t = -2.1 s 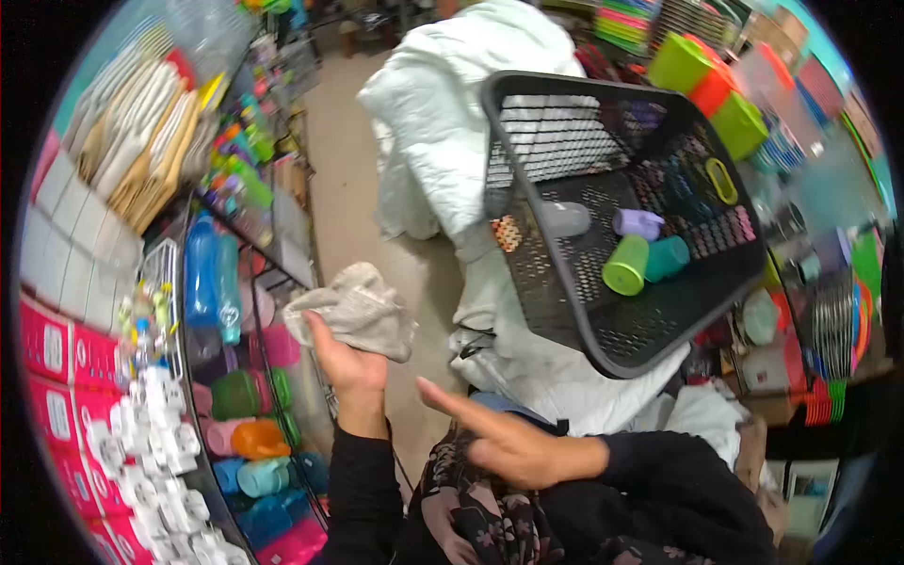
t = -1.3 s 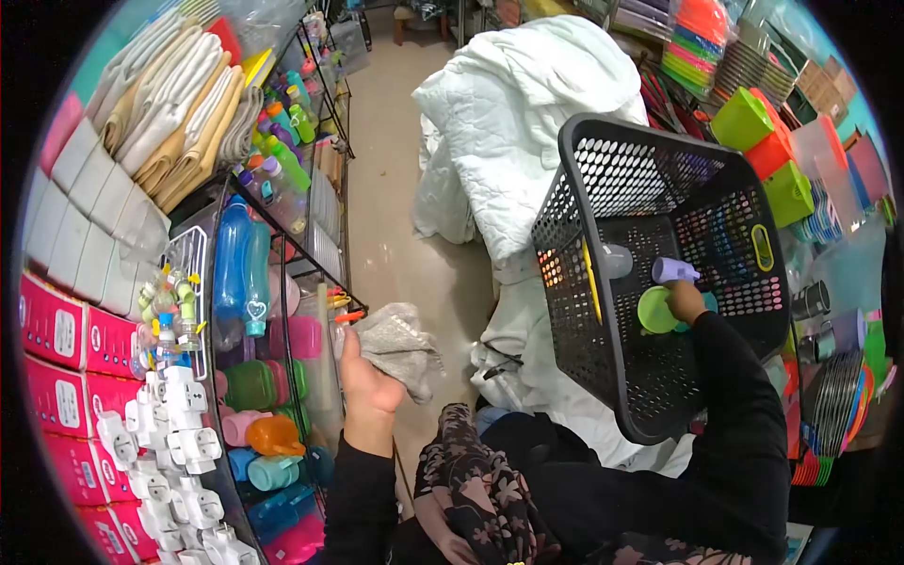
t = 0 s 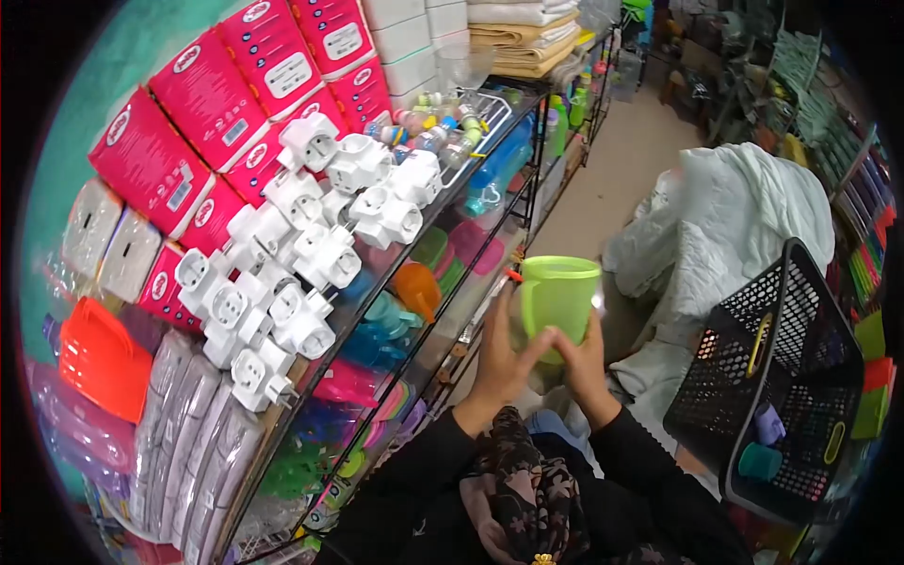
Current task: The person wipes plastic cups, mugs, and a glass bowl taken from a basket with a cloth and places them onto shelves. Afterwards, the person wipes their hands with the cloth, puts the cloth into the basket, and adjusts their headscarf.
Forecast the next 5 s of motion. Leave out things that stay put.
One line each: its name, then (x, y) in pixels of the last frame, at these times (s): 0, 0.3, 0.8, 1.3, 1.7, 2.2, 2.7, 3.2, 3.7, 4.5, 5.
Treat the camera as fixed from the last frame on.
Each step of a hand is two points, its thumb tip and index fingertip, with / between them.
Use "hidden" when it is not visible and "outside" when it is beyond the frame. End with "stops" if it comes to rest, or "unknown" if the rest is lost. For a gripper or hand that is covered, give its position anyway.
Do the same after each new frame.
grey wiping cloth: (547, 376) (541, 362) (531, 340) (511, 390) (547, 360) (579, 323) (560, 364) (508, 266) (445, 256) (639, 273) (610, 325)
lime green lidded mug: (558, 301) (506, 329) (509, 360) (531, 328) (524, 337) (520, 346) (509, 357) (477, 238) (411, 229) (419, 231) (419, 231)
left hand: (542, 322)/(519, 293) (468, 316)/(474, 306) (496, 336)/(500, 322) (505, 320)/(517, 314) (501, 317)/(505, 313) (513, 342)/(509, 298) (465, 327)/(499, 308) (482, 334)/(471, 330) (466, 350)/(462, 344) (643, 268)/(647, 278) (620, 284)/(610, 300)
right hand: (548, 329)/(571, 291) (537, 381)/(537, 353) (560, 342)/(541, 324) (528, 369)/(512, 344) (538, 348)/(551, 298) (591, 297)/(595, 262) (553, 347)/(548, 341) (500, 251)/(501, 240) (433, 234)/(442, 228) (659, 426)/(680, 360) (757, 387)/(770, 352)

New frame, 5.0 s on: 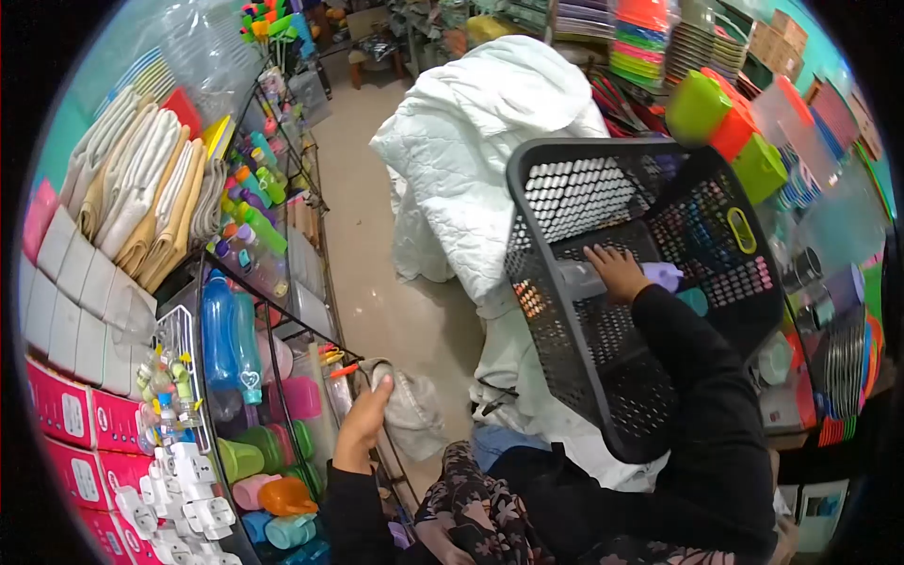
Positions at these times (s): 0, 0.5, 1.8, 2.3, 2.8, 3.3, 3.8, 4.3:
grey wiping cloth: (411, 411) (383, 383) (355, 531) (355, 532) (381, 451) (431, 398) (408, 380) (396, 496)
clear plastic mug: (581, 280) (629, 249) (259, 448) (252, 437) (247, 428) stops
small purple mug: (661, 277) (661, 277) (661, 277) (661, 277) (661, 277) (661, 277) (650, 227) (454, 509)
left hand: (382, 377)/(394, 386) (357, 398)/(393, 370) (335, 544)/(341, 523) (335, 545)/(339, 526) (339, 456)/(360, 430) (370, 389)/(407, 366) (349, 385)/(383, 346) (376, 506)/(366, 455)
right hand: (609, 287)/(593, 250) (637, 297)/(654, 211) (264, 448)/(241, 426) (247, 445)/(231, 432) (427, 516)/(400, 472) (670, 258)/(672, 249) (673, 216)/(680, 218) (469, 493)/(466, 482)

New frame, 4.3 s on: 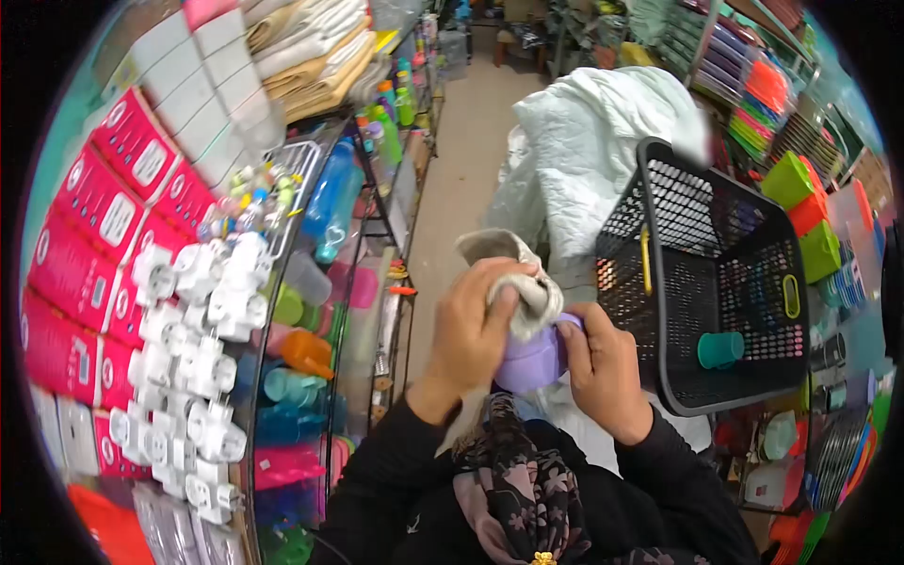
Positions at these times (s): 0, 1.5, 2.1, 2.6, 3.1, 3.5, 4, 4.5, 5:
grey wiping cloth: (520, 287) (376, 416) (444, 359) (483, 309) (503, 293) (504, 274) (343, 312) (278, 327) (377, 315)
small purple mug: (533, 356) (310, 310) stops
teal lidded mug: (720, 349) (720, 349) (720, 349) (720, 349) (718, 341) (752, 268) (431, 321) (345, 335) (382, 245)
left hand: (506, 280)/(509, 246) (343, 413)/(358, 397) (414, 328)/(437, 315) (457, 283)/(476, 278) (473, 270)/(493, 266) (464, 260)/(492, 243) (349, 359)/(376, 343) (281, 351)/(301, 325) (358, 309)/(378, 311)
right hand: (567, 325)/(565, 318) (329, 319)/(333, 312) (510, 414)/(504, 379) (730, 336)/(747, 319) (731, 340)/(744, 324) (790, 309)/(786, 281) (467, 345)/(483, 290) (379, 311)/(351, 346) (416, 227)/(395, 249)

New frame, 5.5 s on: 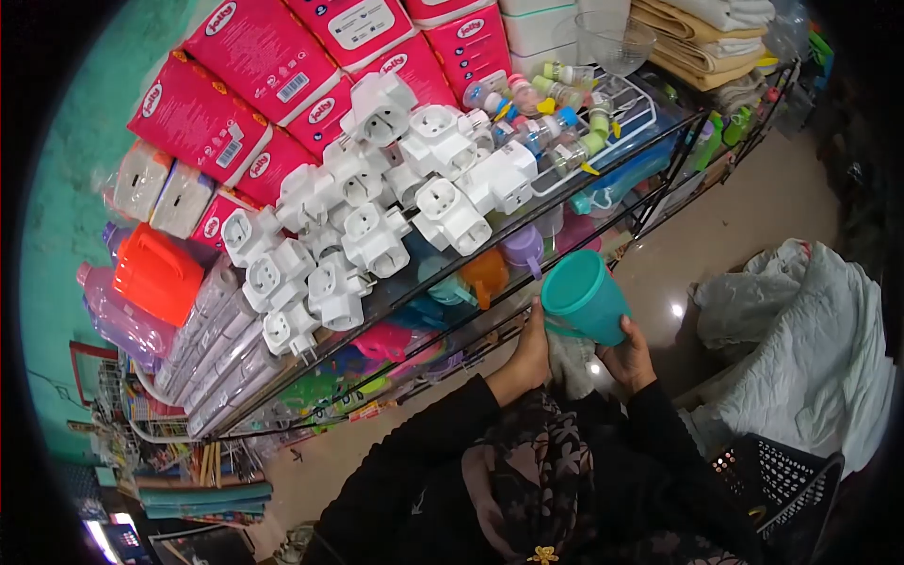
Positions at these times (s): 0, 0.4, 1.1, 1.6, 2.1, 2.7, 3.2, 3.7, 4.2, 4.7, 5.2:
grey wiping cloth: (569, 363) (557, 367) (507, 410) (497, 418) (491, 415) (484, 416) (486, 413) (503, 389) (493, 346) (492, 364) (498, 365)
small purple mug: (523, 246) (523, 246) (521, 241) (531, 243) (454, 257) (431, 275) stops
teal lidded mug: (585, 298) (562, 315) (516, 369) (507, 379) (495, 377) (479, 379) (479, 374) (505, 345) (548, 293) (522, 246) (519, 239)
left hand: (539, 297)/(560, 301) (540, 343)/(542, 345) (492, 392)/(499, 397) (484, 399)/(491, 405) (478, 400)/(488, 400) (470, 400)/(481, 400) (473, 397)/(481, 399) (486, 374)/(499, 372) (492, 359)/(494, 345) (492, 375)/(494, 363) (497, 376)/(502, 363)
right hand: (626, 315)/(601, 300) (601, 320)/(576, 316) (530, 276)/(545, 263) (538, 273)/(550, 271) (472, 289)/(481, 288) (444, 295)/(456, 293) (451, 305)/(461, 303) (541, 355)/(559, 327) (531, 331)/(560, 290) (521, 278)/(542, 235) (519, 271)/(538, 231)

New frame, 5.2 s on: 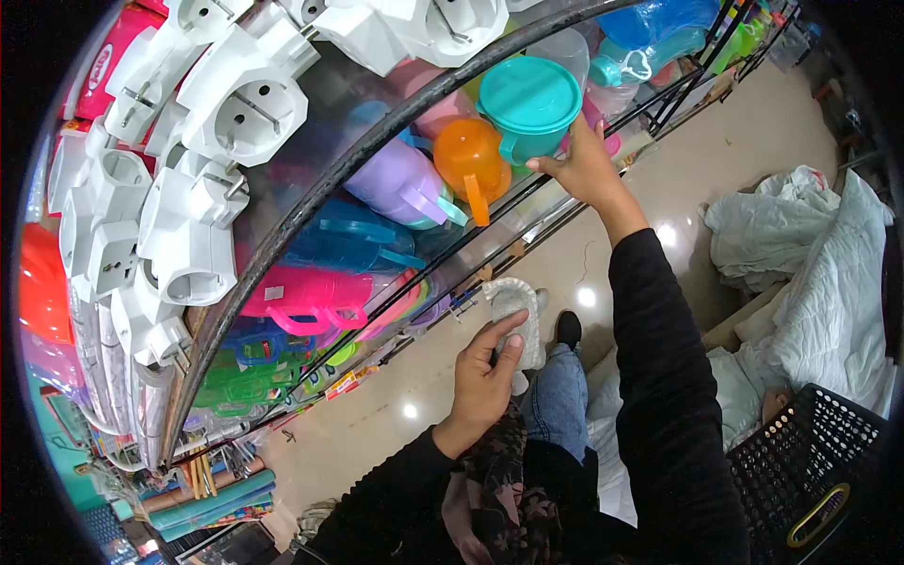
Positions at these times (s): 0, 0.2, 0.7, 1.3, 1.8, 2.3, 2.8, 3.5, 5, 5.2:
grey wiping cloth: (518, 319) (520, 320) (576, 312) (778, 513) hidden hidden (416, 348) hidden hidden hidden
left hand: (519, 339)/(523, 315) (519, 334)/(524, 305) (580, 397)/(582, 321) (823, 503)/(853, 357) unknown
right hand: (532, 163)/(556, 101) (564, 171)/(595, 120) (614, 307)/(581, 254) unknown

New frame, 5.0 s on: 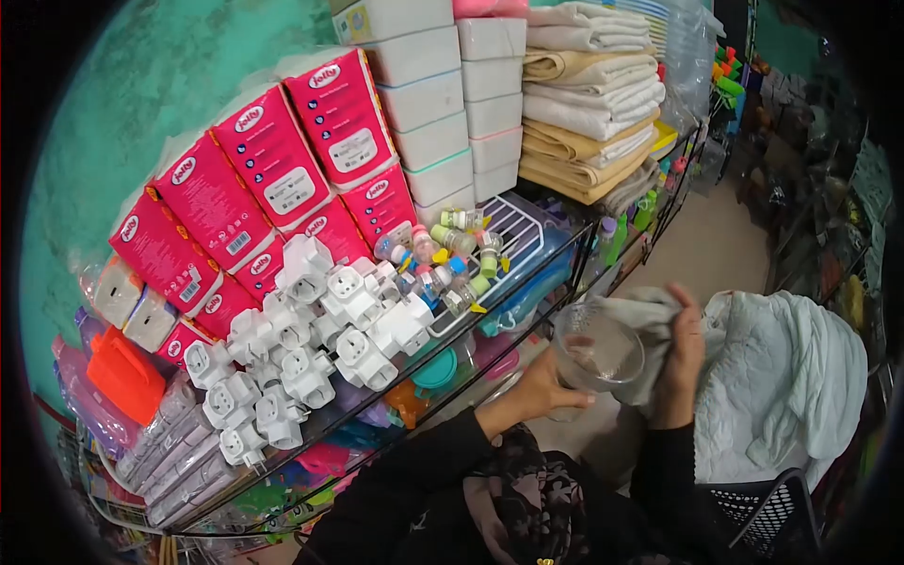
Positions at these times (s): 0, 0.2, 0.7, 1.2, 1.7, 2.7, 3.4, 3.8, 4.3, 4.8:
grey wiping cloth: (647, 332) (607, 311) (555, 376) (455, 443) (467, 486) (485, 486) (485, 473) (459, 434) (436, 426) (447, 414)
clear plastic mug: (461, 342) (461, 342) (461, 342) (461, 342) (461, 342) (449, 328) (452, 332) (454, 339) (454, 339) hidden
clear glass bowl: (597, 349) (593, 354) (554, 390) (465, 454) (440, 471) (455, 476) (457, 463) (467, 440) (516, 388) (491, 332)
left hand: (590, 400)/(586, 337) (598, 403)/(589, 345) (558, 421)/(550, 377) (472, 486)/(457, 446) (458, 501)/(441, 462) (475, 503)/(454, 467) (475, 492)/(454, 455) (486, 463)/(458, 435) (472, 455)/(446, 433) (457, 429)/(430, 393)
right hand: (683, 312)/(670, 289) (636, 331)/(607, 322) (557, 381)/(550, 369) (485, 375)/(483, 366) (492, 353)/(494, 344) (459, 334)/(465, 327) (473, 336)/(470, 331) (482, 459)/(490, 407) (487, 412)/(530, 372) (463, 353)/(508, 328)

